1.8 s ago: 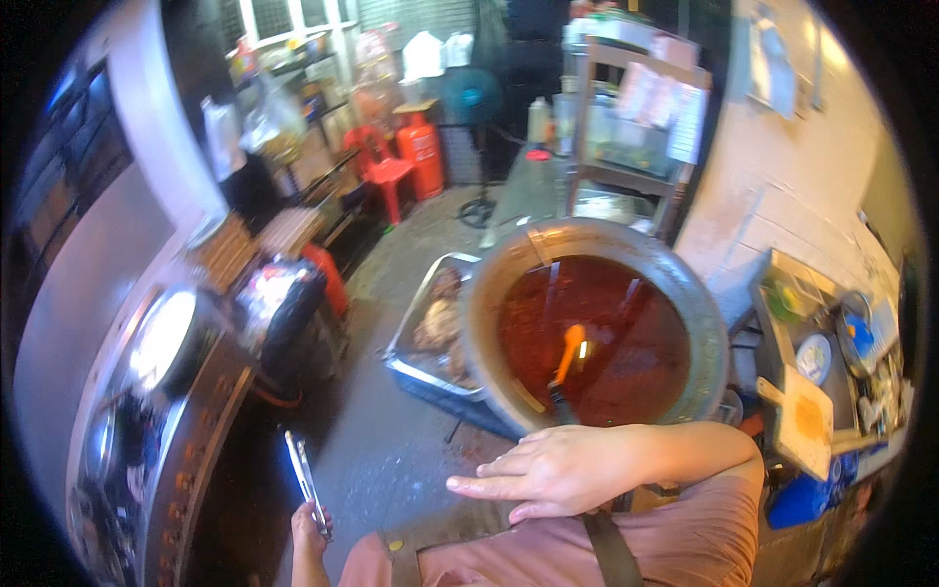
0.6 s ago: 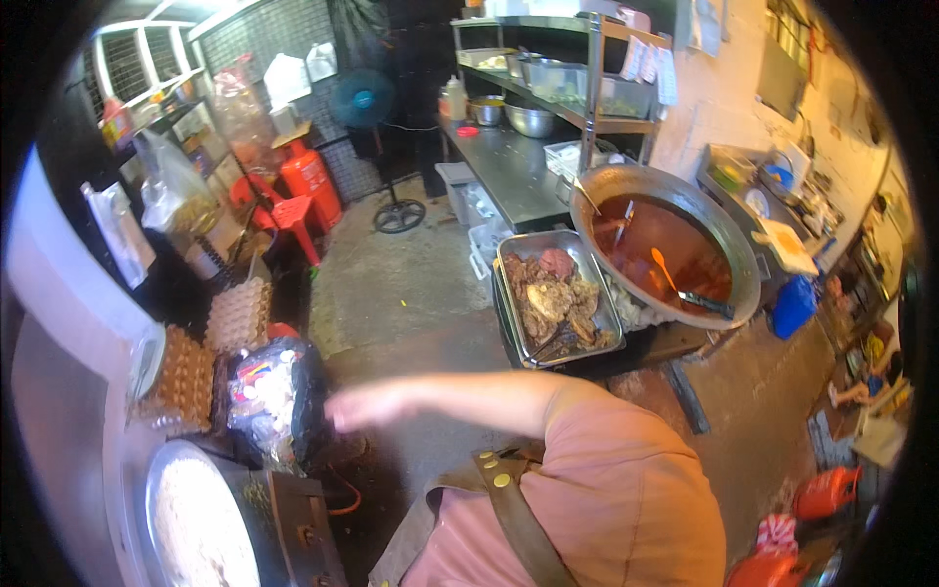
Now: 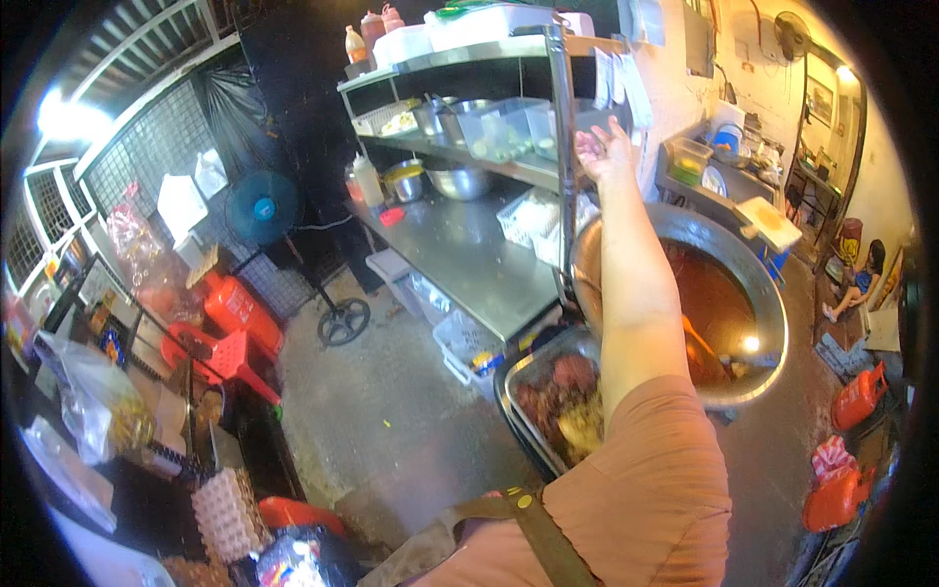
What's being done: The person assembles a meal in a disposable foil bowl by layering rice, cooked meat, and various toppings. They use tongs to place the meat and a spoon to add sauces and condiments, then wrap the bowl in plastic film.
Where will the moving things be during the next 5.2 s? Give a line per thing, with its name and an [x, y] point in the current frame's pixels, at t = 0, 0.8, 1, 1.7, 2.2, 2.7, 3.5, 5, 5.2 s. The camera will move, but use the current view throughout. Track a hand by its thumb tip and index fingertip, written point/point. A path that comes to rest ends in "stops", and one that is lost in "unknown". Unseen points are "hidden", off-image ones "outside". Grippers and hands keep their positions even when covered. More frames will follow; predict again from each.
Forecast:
white paper order ticket: hidden [531, 6] [432, 61] [488, 73] stops
disposable foil bowl: hidden hidden hidden hidden hidden hidden outside [452, 229] [452, 229]
green plastic bag: [467, 9] [467, 9] [467, 9] [467, 9] [467, 9] [467, 9] [467, 15] [502, 7] [488, 13]
left hand: [408, 502]/[406, 503] [334, 294]/[338, 297] [395, 119]/[414, 119] [501, 46]/[506, 44] [509, 45]/[515, 42] [500, 59]/[507, 46] outside [494, 4]/[499, 1] [488, 2]/[493, 0]
right hand: [613, 117]/[594, 128] [566, 37]/[575, 27] [463, 79]/[471, 78] [502, 98]/[514, 94] [511, 104]/[522, 98] [518, 112]/[526, 86] [500, 10]/[510, 3] outside outside

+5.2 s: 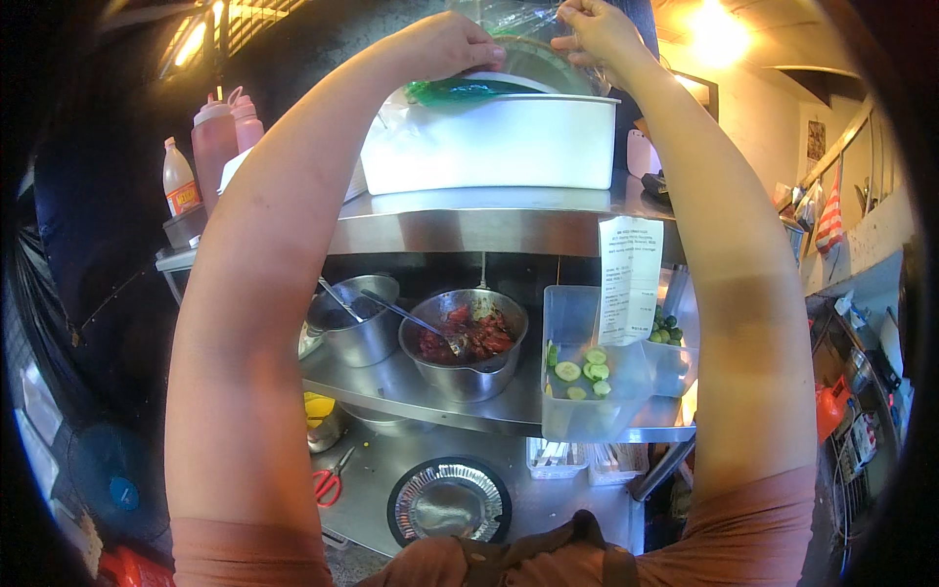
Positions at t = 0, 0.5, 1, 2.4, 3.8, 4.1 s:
green plastic bag: [477, 88] [470, 71] [519, 60] [542, 80] [531, 102] [524, 108]
left hand: [504, 63]/[493, 61] [456, 41]/[445, 33] [434, 83]/[437, 83] [498, 52]/[490, 52] [505, 42]/[509, 46] [516, 84]/[497, 91]
right hand: [562, 10]/[560, 18] [500, 48]/[502, 27] [543, 23]/[538, 29] [533, 59]/[525, 64] [524, 61]/[532, 64] [522, 64]/[527, 65]

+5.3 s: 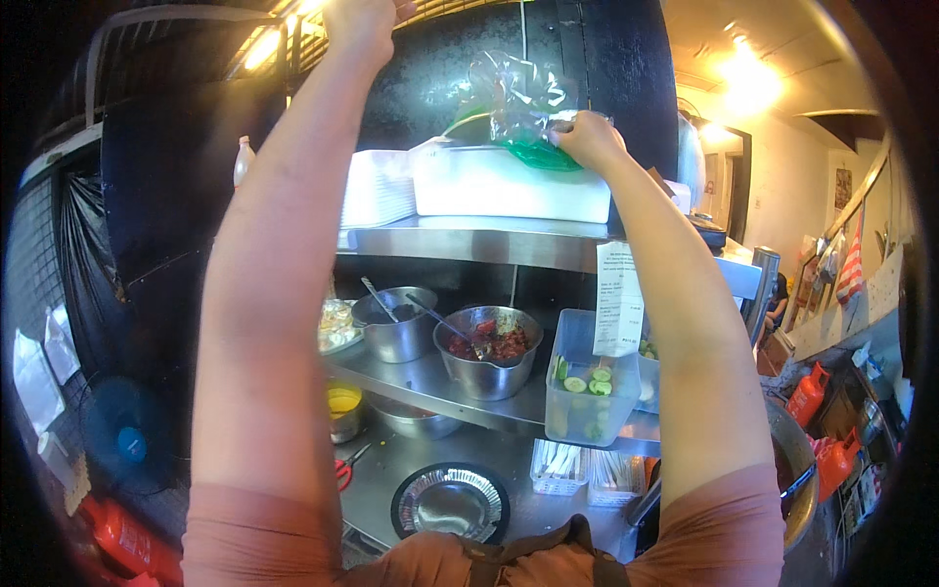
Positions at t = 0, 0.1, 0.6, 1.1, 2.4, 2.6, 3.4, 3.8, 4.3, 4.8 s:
disposable foil bowl: [450, 508] [450, 508] [450, 508] [450, 508] [450, 508] [450, 508] [450, 508] [450, 508] [450, 508] [409, 507]
green plastic bag: [540, 148] [535, 149] [528, 152] [415, 148] stops
clear plastic film sheet: [514, 91] [499, 101] [415, 42] [405, 279] hidden outside outside outside outside outside
left hand: outside [456, 42]/[454, 34] outside [295, 123]/[343, 113] outside outside outside outside outside [381, 479]/[376, 471]
right hand: [539, 138]/[550, 129] [532, 139]/[542, 127] [534, 152]/[537, 110] [560, 436]/[545, 387] unknown

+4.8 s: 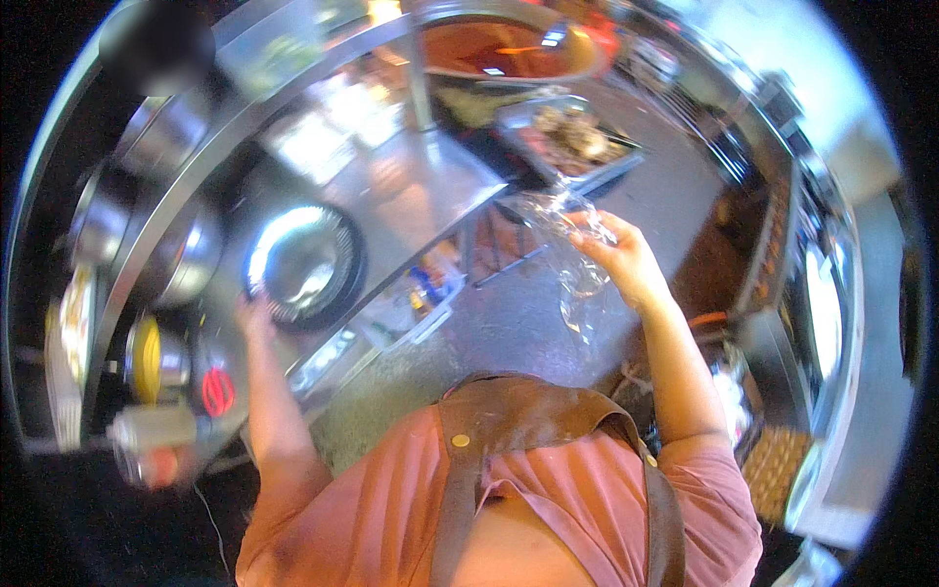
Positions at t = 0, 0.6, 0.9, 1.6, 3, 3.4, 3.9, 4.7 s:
disposable foil bowl: [304, 266] [669, 309] [690, 329] [669, 336] [687, 261] [662, 238] [623, 196] [742, 234]
clear plastic film sheet: [565, 249] [745, 250] [749, 281] [743, 293] [703, 254] [650, 237] [625, 187] [753, 248]
left hand: [265, 287]/[255, 291] [710, 257]/[721, 235] [705, 283]/[705, 273] [673, 287]/[672, 280] [630, 221]/[627, 216] [600, 225]/[592, 210] [589, 198]/[570, 161] [547, 164]/[533, 144]
right hand: [576, 241]/[569, 223] [765, 280]/[765, 268] [764, 341]/[769, 340] [750, 329]/[749, 330] [749, 287]/[729, 272] [672, 298]/[704, 261] [585, 276]/[576, 268] [780, 256]/[781, 246]

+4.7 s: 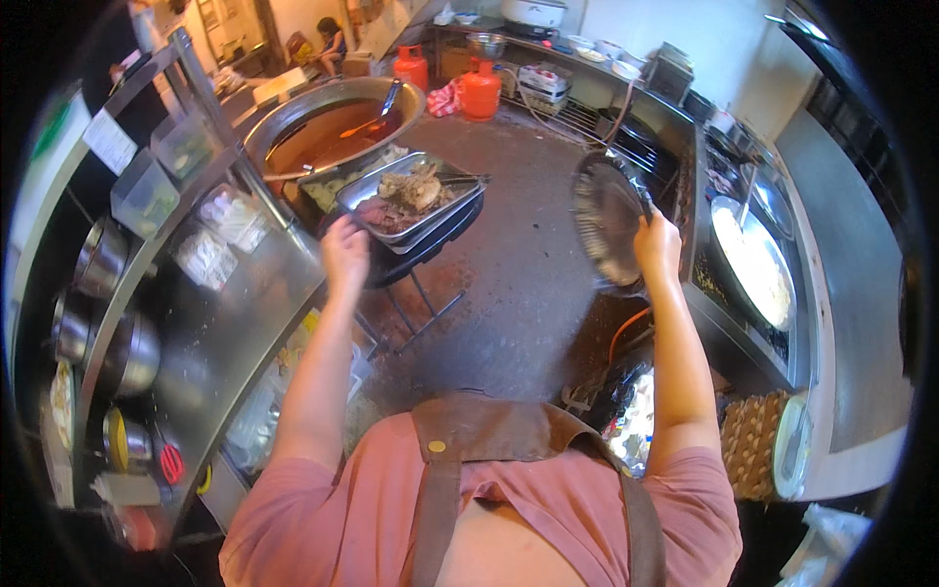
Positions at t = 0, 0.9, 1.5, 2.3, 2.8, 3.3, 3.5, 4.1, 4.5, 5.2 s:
disposable foil bowl: [612, 220] [278, 282] [258, 317] [194, 343] [183, 342] [184, 329] [201, 325] [200, 343] [163, 367] [163, 367]
clear plastic film sheet: [612, 227] [269, 290] [250, 320] [183, 346] [170, 342] [171, 330] [190, 326] [186, 348] [145, 376] [145, 376]
large steel mixing bowl: [132, 355] [132, 355] [160, 368] [144, 380] [144, 380] [144, 380] [144, 380] [144, 380] [146, 385] [132, 344]
orange plastic scoop: hidden [117, 358] [117, 358] [140, 357] [148, 363] [121, 348] [130, 325] [115, 347] [82, 417] [200, 307]
left hand: [362, 230]/[352, 216] [168, 337]/[150, 320] [168, 388]/[164, 387] [179, 385]/[179, 384] [190, 392]/[193, 394] [149, 381]/[158, 381] [165, 367]/[169, 366] [193, 386]/[186, 368] [137, 446]/[130, 430] [252, 315]/[254, 299]
right hand: [645, 221]/[646, 211] [365, 252]/[342, 253] [300, 288]/[308, 283] [246, 311]/[248, 307] [245, 310]/[241, 311] [249, 294]/[240, 302] [261, 297]/[255, 302] [239, 283]/[249, 268] [184, 338]/[183, 328] [230, 324]/[209, 308]

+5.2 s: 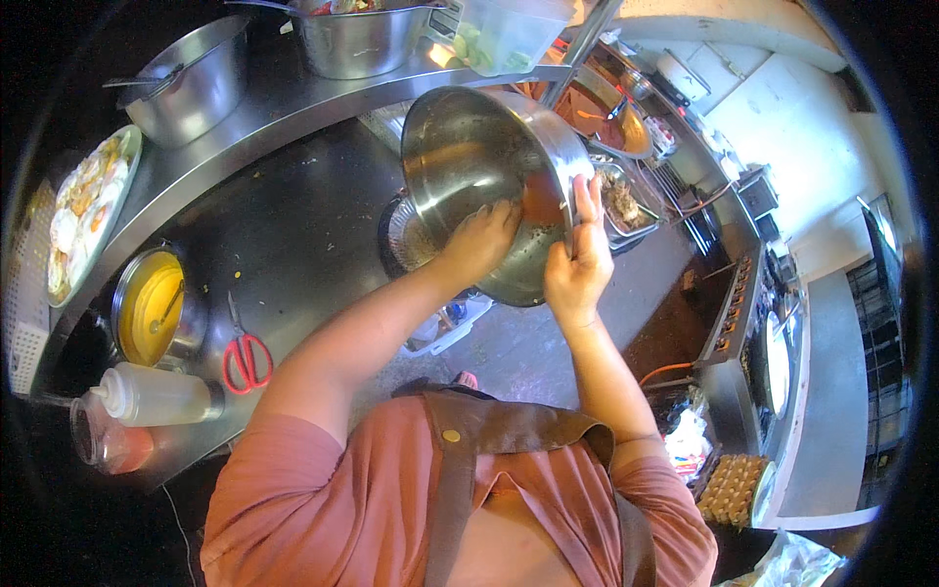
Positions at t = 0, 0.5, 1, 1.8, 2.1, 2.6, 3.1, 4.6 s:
disposable foil bowl: [406, 238] [406, 238] [406, 238] [406, 238] [406, 238] [467, 239] [670, 281] [757, 408]
clear plastic film sheet: [406, 241] [406, 241] [406, 241] [406, 241] [406, 241] [475, 241] [683, 284] [754, 411]
large steel mixing bowl: [496, 194] [467, 179] [486, 183] [457, 191] [279, 198] [270, 196] [270, 196] hidden
orange plastic scoop: [537, 201] hidden hidden [293, 208] [196, 261] [367, 197] [605, 194] [784, 344]
left hand: [506, 231]/[509, 214] [459, 234]/[460, 215] [422, 234]/[426, 213] [293, 280]/[293, 269] [231, 324]/[227, 310] [379, 233]/[376, 225] [600, 230]/[596, 226] [779, 337]/[774, 340]
right hand: [575, 243]/[568, 215] [548, 249]/[544, 263] [543, 250]/[556, 271] [535, 215]/[544, 198] [345, 186]/[362, 169] [498, 217]/[502, 216] [665, 302]/[666, 290] [775, 439]/[773, 428]

